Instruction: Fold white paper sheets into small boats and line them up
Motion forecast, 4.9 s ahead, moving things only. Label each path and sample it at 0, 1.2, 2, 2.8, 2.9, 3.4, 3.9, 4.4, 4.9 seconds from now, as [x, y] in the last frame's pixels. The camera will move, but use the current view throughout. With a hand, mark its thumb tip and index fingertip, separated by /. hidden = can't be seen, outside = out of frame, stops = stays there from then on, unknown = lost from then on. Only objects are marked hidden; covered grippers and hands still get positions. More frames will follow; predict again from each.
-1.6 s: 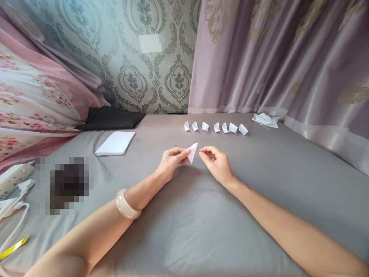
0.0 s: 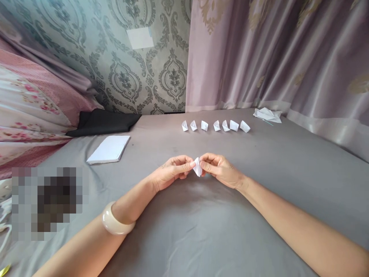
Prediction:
white folded paper boat: [197, 166] [194, 164] [195, 161] [192, 164] [191, 162] [190, 162] [191, 162] [193, 165] [193, 167]
left hand: [195, 164]/[194, 168] [195, 160]/[196, 161] [195, 155]/[193, 161] [192, 160]/[191, 163] [191, 158]/[190, 163] [192, 164]/[193, 159] [192, 163]/[193, 162] [190, 164]/[191, 163] [185, 166]/[191, 163]
right hand: [200, 164]/[198, 166] [196, 162]/[193, 161] [191, 162]/[192, 171] [195, 166]/[190, 163] [195, 164]/[191, 163] [197, 162]/[191, 162] [197, 161]/[192, 164] [198, 161]/[194, 167] [200, 162]/[196, 166]

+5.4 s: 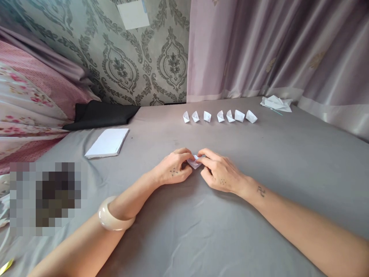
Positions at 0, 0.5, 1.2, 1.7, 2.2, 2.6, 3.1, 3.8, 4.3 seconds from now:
white folded paper boat: [195, 162] [196, 156] [196, 151] [199, 151] [195, 151] [195, 154] [194, 156] [195, 156] [196, 153]
left hand: [186, 167]/[197, 164] [191, 159]/[193, 160] [193, 157]/[193, 155] [194, 157]/[194, 150] [194, 150]/[191, 140] [193, 146]/[191, 145] [192, 148]/[188, 155] [194, 148]/[190, 155] [198, 151]/[192, 159]
right hand: [207, 167]/[197, 165] [198, 161]/[201, 164] [201, 158]/[197, 155] [198, 156]/[199, 150] [195, 155]/[194, 150] [194, 156]/[191, 159] [193, 158]/[190, 160] [193, 161]/[192, 164] [195, 158]/[194, 164]

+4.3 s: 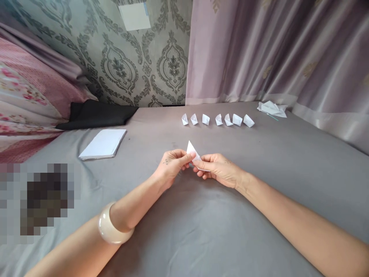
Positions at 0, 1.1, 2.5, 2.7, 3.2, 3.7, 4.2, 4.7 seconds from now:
white folded paper boat: [195, 156] [190, 157] [193, 162] [193, 163] [193, 165] [189, 155] [189, 153] [191, 151]
left hand: [197, 154]/[191, 162] [187, 143]/[185, 154] [194, 156]/[196, 153] [194, 155]/[195, 153] [192, 153]/[193, 158] [184, 148]/[186, 147] [185, 148]/[187, 146] [182, 153]/[185, 149]
right hand: [194, 162]/[193, 167] [188, 164]/[191, 175] [198, 160]/[196, 166] [197, 161]/[196, 168] [196, 162]/[195, 169] [197, 154]/[191, 165] [193, 159]/[192, 162] [202, 151]/[197, 152]

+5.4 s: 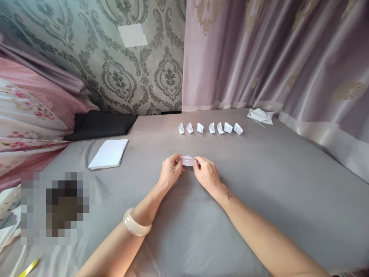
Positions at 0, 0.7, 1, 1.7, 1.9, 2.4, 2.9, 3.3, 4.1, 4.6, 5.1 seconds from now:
white folded paper boat: [187, 161] [186, 166] [187, 161] [188, 167] [188, 169] [188, 169] [181, 161] [179, 161] [172, 136] [173, 128] [174, 128]
left hand: [182, 159]/[185, 159] [183, 163]/[186, 160] [186, 155]/[185, 156] [186, 162]/[188, 165] [186, 163]/[187, 168] [187, 165]/[187, 170] [179, 162]/[180, 164] [177, 161]/[178, 156] [163, 149]/[164, 152] stops
right hand: [195, 161]/[192, 163] [191, 165]/[188, 168] [190, 166]/[188, 169] [189, 164]/[187, 167] [188, 163]/[187, 170] [190, 165]/[188, 169] [190, 162]/[187, 159] [182, 172]/[179, 172] [173, 142]/[172, 144] [174, 132]/[172, 133] [174, 135]/[174, 131]

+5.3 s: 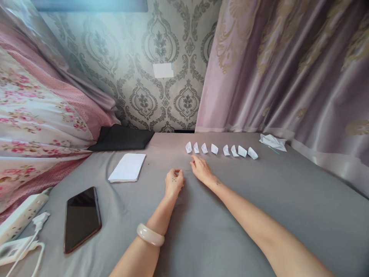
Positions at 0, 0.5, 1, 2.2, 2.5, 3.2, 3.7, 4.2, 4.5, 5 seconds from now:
white paper sheet: [128, 167] [128, 167] [128, 167] [132, 166] [132, 166] [132, 166] [131, 167] [163, 150] [208, 185] [211, 193]
left hand: [182, 171]/[181, 171] [181, 171]/[179, 174] [130, 170]/[128, 167] [140, 162]/[132, 164] [141, 163]/[132, 162] [141, 163]/[130, 160] [139, 160]/[132, 161] [157, 148]/[159, 150] [200, 177]/[199, 179] [196, 194]/[201, 187]
right hand: [192, 163]/[190, 158] [202, 212]/[195, 209] [203, 212]/[196, 210] [204, 209]/[195, 206] [204, 210]/[196, 207] [203, 209]/[195, 206] [204, 209]/[195, 206] [206, 202]/[200, 196] [226, 179]/[210, 186] [218, 189]/[216, 179]

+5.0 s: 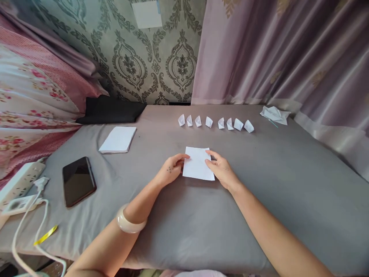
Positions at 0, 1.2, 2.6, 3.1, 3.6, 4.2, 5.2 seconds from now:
left hand: [184, 163]/[190, 158] [188, 162]/[186, 168] [186, 161]/[184, 168] [186, 160]/[183, 168] [191, 168]/[196, 169] [192, 168]/[192, 170] [191, 157]/[192, 158]
right hand: [206, 160]/[206, 151] [206, 162]/[205, 169] [208, 162]/[210, 169] [208, 162]/[211, 166] [209, 161]/[206, 162] [209, 171]/[204, 169] [204, 160]/[206, 151]

